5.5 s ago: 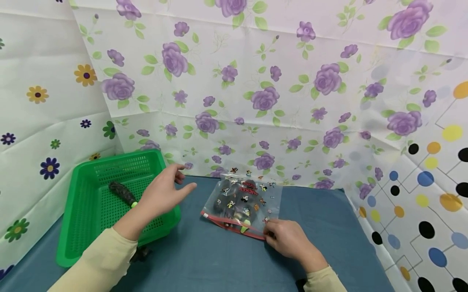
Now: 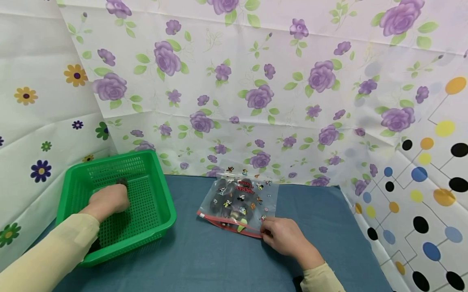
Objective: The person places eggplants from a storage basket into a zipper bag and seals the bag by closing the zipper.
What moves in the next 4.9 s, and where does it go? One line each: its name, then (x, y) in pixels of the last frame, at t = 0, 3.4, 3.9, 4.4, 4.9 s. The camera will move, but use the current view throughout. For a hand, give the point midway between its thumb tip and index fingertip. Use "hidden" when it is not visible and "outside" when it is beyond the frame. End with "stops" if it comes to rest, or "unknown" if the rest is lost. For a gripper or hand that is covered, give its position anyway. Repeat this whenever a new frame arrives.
dark purple eggplant with green stem: (122, 187) (167, 173) (177, 176) (186, 179) (196, 184)
left hand: (125, 202) (162, 183) (173, 186) (181, 190) (190, 195)

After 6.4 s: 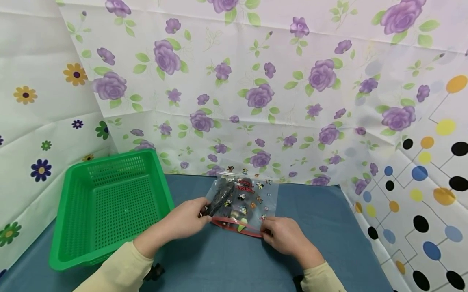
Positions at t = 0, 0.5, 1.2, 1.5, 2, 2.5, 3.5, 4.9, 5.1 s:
dark purple eggplant with green stem: (219, 200) (223, 206) (230, 219) (231, 225) (235, 233) (238, 240) (239, 239) (241, 231) (242, 229)
left hand: (210, 210) (214, 217) (220, 227) (219, 234) (221, 241) (224, 245) (228, 244) (232, 237) (234, 235)

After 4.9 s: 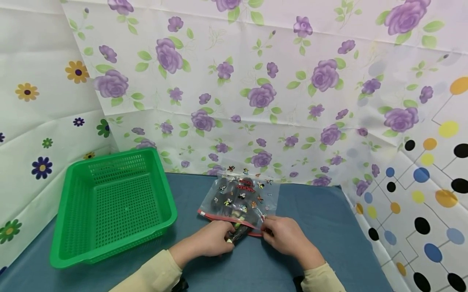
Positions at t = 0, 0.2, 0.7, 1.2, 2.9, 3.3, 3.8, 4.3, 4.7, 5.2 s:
dark purple eggplant with green stem: (242, 230) (243, 229) (246, 225) (248, 221) (253, 216) (252, 215) (253, 214) (254, 212) stops

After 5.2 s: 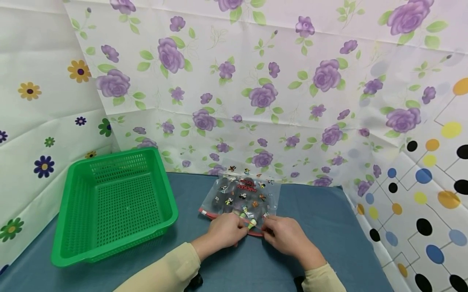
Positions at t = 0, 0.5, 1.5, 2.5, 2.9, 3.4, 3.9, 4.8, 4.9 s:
left hand: (241, 233) (246, 232) (233, 220) (208, 199) (207, 202) (213, 206) (214, 210) stops
right hand: (259, 230) (259, 230) (259, 230) (263, 229) (267, 227) (271, 224) stops

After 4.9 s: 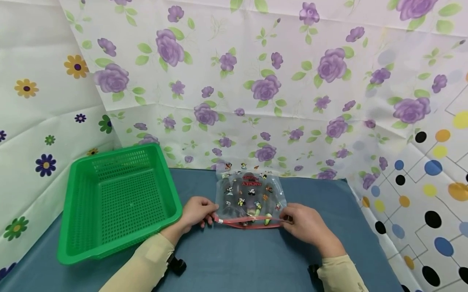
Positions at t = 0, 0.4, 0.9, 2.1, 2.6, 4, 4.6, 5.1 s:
right hand: (276, 220) (262, 221) (239, 223) (218, 222) (221, 219) (224, 216) stops

